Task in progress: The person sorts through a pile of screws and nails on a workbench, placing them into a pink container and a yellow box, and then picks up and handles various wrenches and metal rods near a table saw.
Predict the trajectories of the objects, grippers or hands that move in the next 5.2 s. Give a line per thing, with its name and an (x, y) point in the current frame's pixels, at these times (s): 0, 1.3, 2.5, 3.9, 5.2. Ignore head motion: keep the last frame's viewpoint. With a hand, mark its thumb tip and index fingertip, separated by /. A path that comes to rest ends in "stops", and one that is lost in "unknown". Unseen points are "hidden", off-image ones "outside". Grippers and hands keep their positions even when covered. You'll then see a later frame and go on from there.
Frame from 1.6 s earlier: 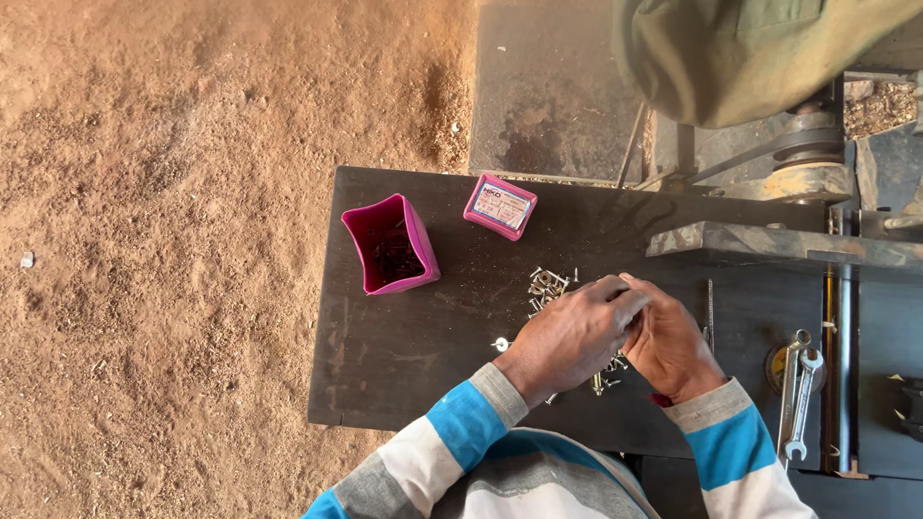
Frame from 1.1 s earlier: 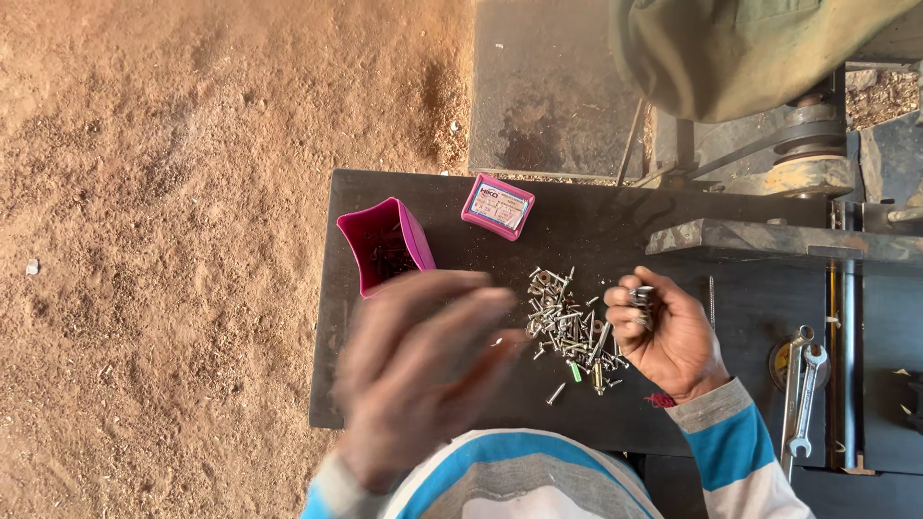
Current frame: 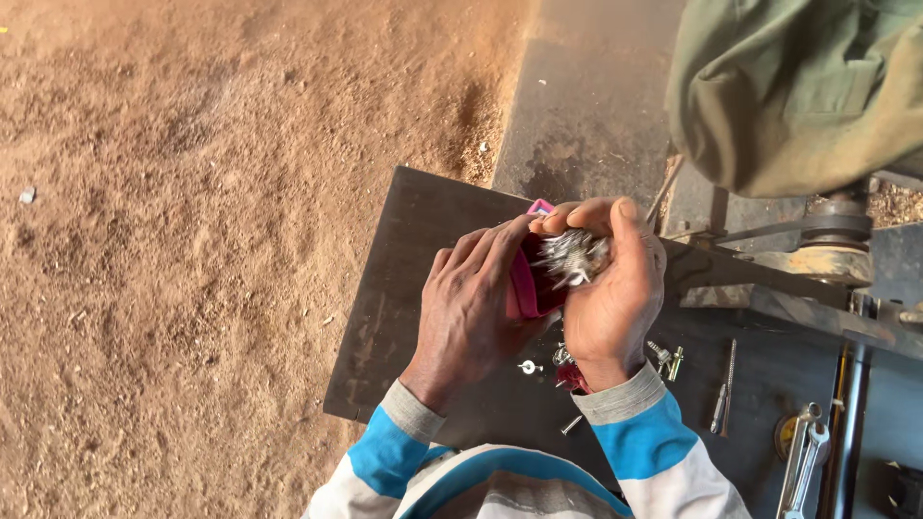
pink open plastic container: (528, 281) (450, 226) (484, 286) (464, 266) (483, 267)
left hand: (552, 312)/(532, 210) (496, 288)/(448, 186) (508, 319)/(461, 238) (483, 306)/(431, 208) (579, 366)/(594, 291)
right hand: (633, 205)/(585, 219) (535, 314)/(532, 304) (606, 307)/(608, 304) (652, 310)/(657, 288) (605, 366)/(629, 304)

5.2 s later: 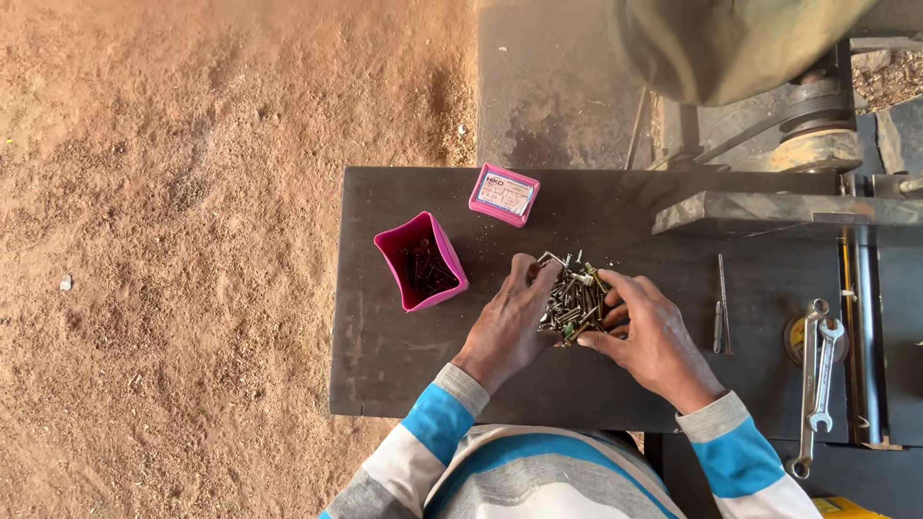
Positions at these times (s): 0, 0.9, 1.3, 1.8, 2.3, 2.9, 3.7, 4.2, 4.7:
short silver metal bit: hidden hidden hidden hidden hidden hidden hidden (633, 294) (684, 269)
right hand: (581, 339)/(599, 273) (579, 357)/(609, 285) (567, 345)/(588, 269) (579, 318)/(592, 291) (586, 309)/(608, 301) (596, 312)/(607, 303) (593, 308)/(609, 311) (643, 295)/(628, 307) (676, 288)/(693, 285)

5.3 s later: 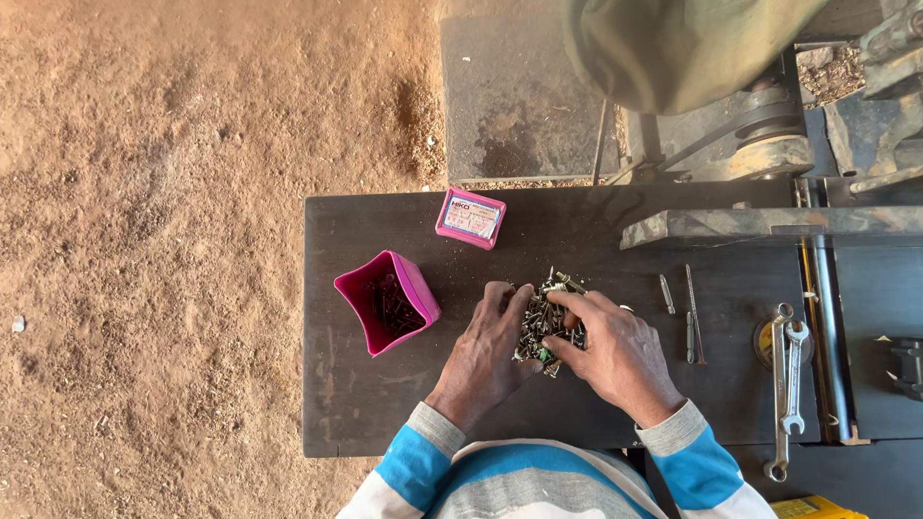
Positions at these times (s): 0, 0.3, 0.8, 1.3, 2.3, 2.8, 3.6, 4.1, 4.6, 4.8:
short grey metal bit: hidden hidden hidden (602, 310) (593, 326) hidden hidden hidden (653, 320) (653, 320)
left hand: (539, 371)/(527, 287) (538, 371)/(525, 286) (537, 371)/(526, 285) (537, 368)/(526, 285) (535, 365)/(526, 283) (534, 364)/(525, 282) (534, 382)/(525, 280) (525, 379)/(511, 279) (529, 374)/(516, 265) (535, 375)/(535, 282)
right hand: (545, 343)/(551, 294) (544, 344)/(549, 301) (565, 322)/(569, 312) (620, 312)/(622, 282) (604, 319)/(617, 302) (651, 302)/(666, 297) (582, 312)/(555, 286) (579, 373)/(599, 273) (569, 378)/(585, 280) (562, 367)/(574, 281)

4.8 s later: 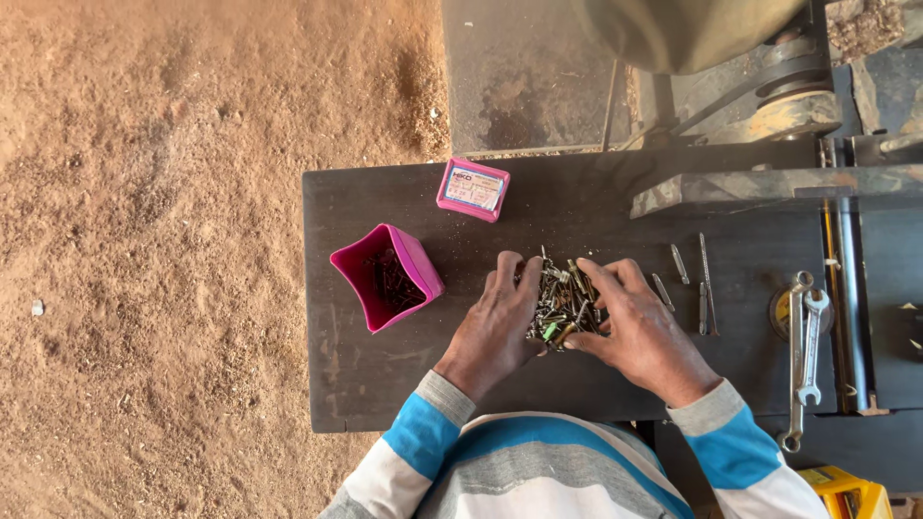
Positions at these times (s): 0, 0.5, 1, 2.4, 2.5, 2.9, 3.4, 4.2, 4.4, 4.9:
large bunch of mixed screws and nails: (564, 303) (561, 297) (556, 299) (569, 297) (569, 297) (569, 297) (572, 299) (588, 298) (607, 294) (630, 306)
left hand: (540, 354)/(535, 259) (553, 334)/(550, 274) (556, 325)/(553, 272) (558, 318)/(558, 262) (556, 324)/(553, 257) (537, 373)/(505, 262) (558, 334)/(554, 273) (587, 316)/(589, 277) (597, 319)/(602, 278) (632, 323)/(646, 269)
right hand: (567, 345)/(577, 256) (571, 319)/(572, 259) (588, 297)/(567, 279) (646, 318)/(662, 271) (614, 350)/(637, 268) (582, 354)/(602, 253) (573, 336)/(574, 260) (621, 280)/(586, 277) (628, 265)/(604, 273) (635, 265)/(616, 271)

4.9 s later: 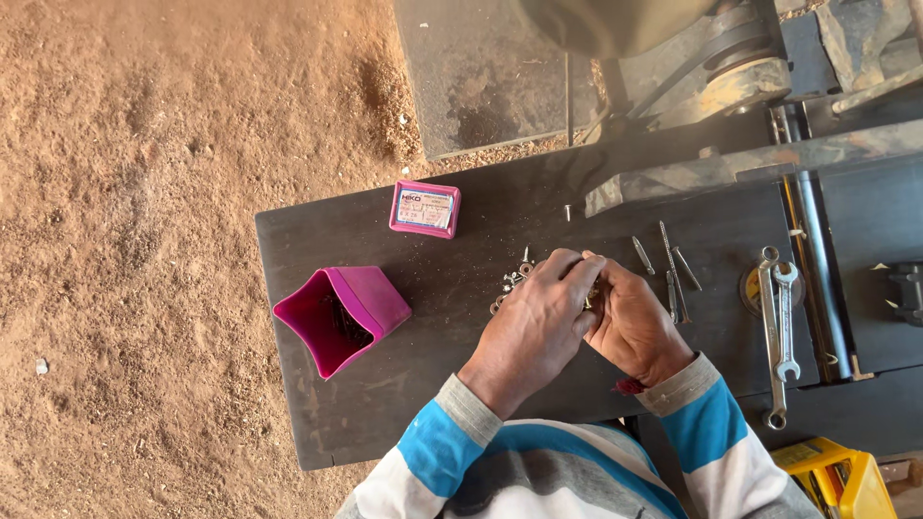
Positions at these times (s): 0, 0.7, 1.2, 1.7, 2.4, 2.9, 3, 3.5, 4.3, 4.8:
pink open plastic container: (342, 319) (342, 319) (435, 303) (432, 320) (400, 324) (370, 335) (369, 332) (324, 334) (326, 316) (326, 316)
large bunch of mixed screws and nails: (591, 298) (582, 280) (529, 273) (448, 292) (384, 324) hidden hidden hidden hidden hidden
small bunch of screws and washers: (512, 285) (512, 285) (512, 285) (512, 285) (512, 285) (512, 285) (512, 285) (512, 285) (530, 288) (535, 293)
left hand: (593, 316)/(599, 260) (376, 357)/(234, 269) (453, 341)/(389, 276) (462, 337)/(406, 274) (440, 340)/(361, 270) (411, 349)/(338, 274) (410, 352)/(339, 277) (377, 368)/(273, 280) (529, 349)/(499, 247) (523, 350)/(500, 257)
right hand: (596, 254)/(578, 263) (589, 238)/(572, 252) (552, 219)/(530, 236) (490, 220)/(458, 247) (413, 250)/(378, 250) (350, 329)/(307, 318) (342, 331)/(301, 315) (570, 237)/(542, 209) (567, 275)/(523, 235) (576, 336)/(581, 251)

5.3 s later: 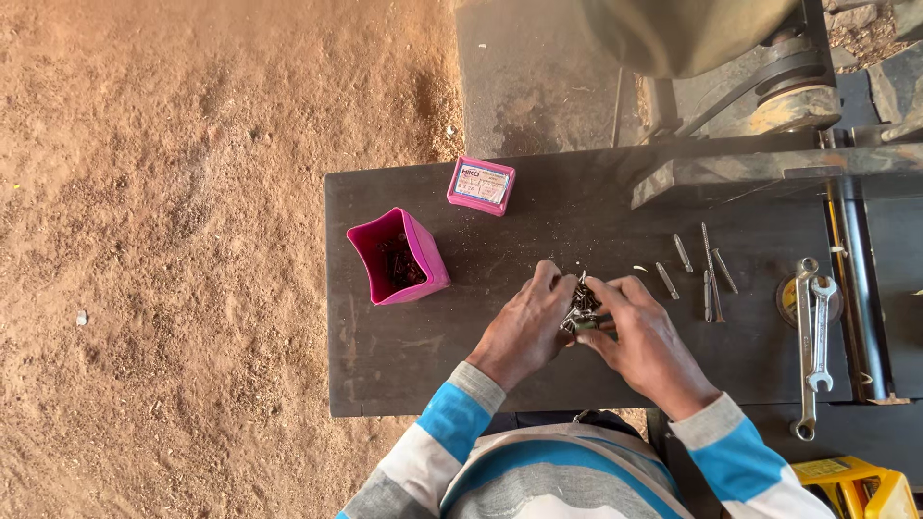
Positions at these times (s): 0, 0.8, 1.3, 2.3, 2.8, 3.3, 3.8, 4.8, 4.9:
pink open plastic container: (398, 257) (398, 257) (398, 257) (398, 257) (420, 294) (454, 294) (450, 292) (402, 257) (402, 257)
small bunch of screws and washers: (583, 306) (599, 309) (605, 311) (616, 315) (513, 247) (477, 247) hidden hidden hidden
left hand: (570, 342)/(571, 285) (582, 321)/(593, 301) (614, 329)/(626, 311) (518, 392)/(492, 334) (453, 331)/(399, 251) (480, 308)/(433, 224) (472, 307)/(415, 224) (574, 341)/(564, 262) (576, 340)/(571, 265)
right hand: (582, 337)/(587, 281) (620, 295)/(594, 296) (646, 285)/(627, 286) (623, 279)/(609, 282) (531, 204)/(512, 213) (498, 204)/(467, 225) (450, 245)/(428, 222) (596, 310)/(580, 273) (591, 327)/(580, 276)

